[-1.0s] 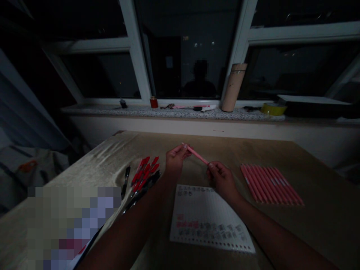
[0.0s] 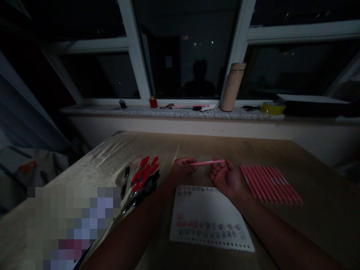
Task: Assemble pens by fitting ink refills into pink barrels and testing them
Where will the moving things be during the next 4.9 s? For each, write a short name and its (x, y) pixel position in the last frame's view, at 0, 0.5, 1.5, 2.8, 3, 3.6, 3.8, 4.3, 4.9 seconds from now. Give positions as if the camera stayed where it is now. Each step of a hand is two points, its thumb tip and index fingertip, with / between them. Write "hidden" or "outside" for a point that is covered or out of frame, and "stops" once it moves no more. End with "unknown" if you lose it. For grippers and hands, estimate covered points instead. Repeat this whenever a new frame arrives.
pink pen: (207, 162) (207, 162) (209, 162) (215, 181) stops
left hand: (199, 167)/(197, 163) (199, 168)/(196, 164) (199, 168)/(196, 164) (195, 171)/(196, 171) stops
right hand: (224, 159)/(217, 160) (224, 159)/(217, 160) (226, 159)/(217, 160) (199, 185)/(207, 186) stops

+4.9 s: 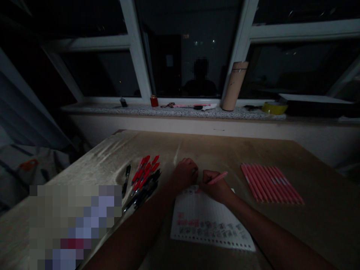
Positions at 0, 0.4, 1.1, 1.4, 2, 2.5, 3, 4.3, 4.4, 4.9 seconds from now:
pink pen: (216, 178) (217, 178) (218, 177) (216, 178) (216, 177) (216, 178) (223, 171) (213, 164) (213, 163) (225, 162)
left hand: (197, 172)/(197, 172) (197, 172)/(197, 172) (197, 172)/(197, 171) (197, 172)/(197, 172) (197, 172)/(197, 171) (196, 172)/(197, 171) (201, 166)/(201, 172) (204, 174)/(200, 174) (204, 175)/(200, 174) (211, 184)/(209, 177)
right hand: (201, 185)/(208, 187) (201, 184)/(208, 186) (202, 181)/(209, 184) (201, 184)/(208, 186) (202, 185)/(209, 186) (200, 185)/(208, 187) (205, 170)/(213, 175) (219, 158)/(215, 162) (212, 160)/(212, 162) (222, 162)/(227, 158)

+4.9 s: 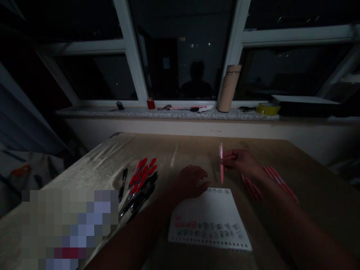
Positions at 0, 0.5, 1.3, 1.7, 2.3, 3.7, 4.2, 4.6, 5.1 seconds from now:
pink pen: (222, 163) (260, 171) (274, 183) (274, 183) (274, 183) hidden hidden hidden hidden
left hand: (209, 185)/(206, 179) (208, 188)/(204, 186) (206, 186)/(203, 185) (206, 186)/(203, 185) (206, 186)/(203, 185) (206, 187)/(203, 185) (203, 185)/(201, 185) (151, 158)/(151, 157) (139, 173)/(140, 173)
right hand: (219, 163)/(224, 159) (256, 168)/(257, 168) (265, 176)/(268, 177) stops

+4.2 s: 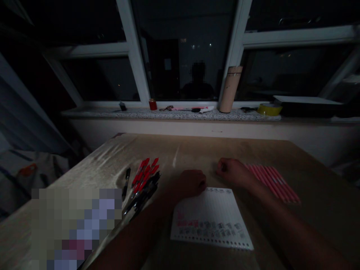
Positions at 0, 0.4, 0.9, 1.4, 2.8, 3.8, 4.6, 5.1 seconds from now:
pink pen barrel: hidden hidden hidden hidden (178, 156) (202, 174) (203, 174) (203, 171)
left hand: (204, 185)/(202, 185) (153, 158)/(154, 157) (141, 173)/(143, 173) (140, 169)/(139, 170) (182, 144)/(180, 146) (202, 163)/(197, 154) (203, 164)/(197, 155) (203, 166)/(200, 159)
right hand: (217, 172)/(220, 172) (204, 183)/(207, 186) (205, 182)/(207, 186) (205, 182)/(207, 186) (203, 173)/(205, 179) (203, 172)/(200, 171) (202, 172)/(199, 172) (205, 170)/(202, 167)

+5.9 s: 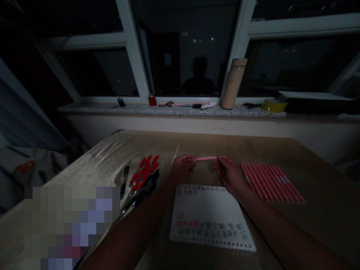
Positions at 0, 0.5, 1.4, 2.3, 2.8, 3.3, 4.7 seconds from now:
pink pen barrel: (205, 158) (202, 160) (202, 160) (199, 161) stops
left hand: (196, 160)/(195, 161) (191, 156)/(190, 166) (190, 155)/(188, 164) (188, 155)/(185, 165) (187, 154)/(184, 164) (187, 154)/(184, 164) (208, 164)/(201, 155)
right hand: (219, 157)/(219, 159) (215, 159)/(215, 162) (215, 160)/(215, 161) (214, 161)/(214, 161) (214, 161)/(213, 161) (213, 162)/(213, 159) (203, 171)/(202, 166)

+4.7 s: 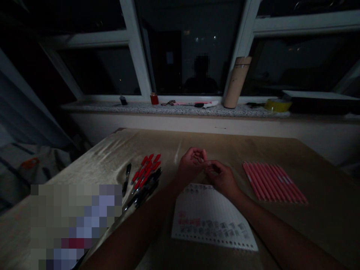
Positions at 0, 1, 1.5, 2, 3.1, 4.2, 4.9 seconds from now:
pink pen barrel: (200, 160) (199, 146) (193, 140) (186, 157) (184, 165) stops
white ink refill: hidden (203, 159) (199, 155) (203, 156) (201, 156) (201, 156) (192, 142)
left hand: (210, 163)/(203, 154) (204, 154)/(198, 144) (198, 145)/(191, 136) (189, 156)/(185, 160) (192, 147)/(192, 148) (195, 153)/(196, 149) (186, 142)/(185, 141)

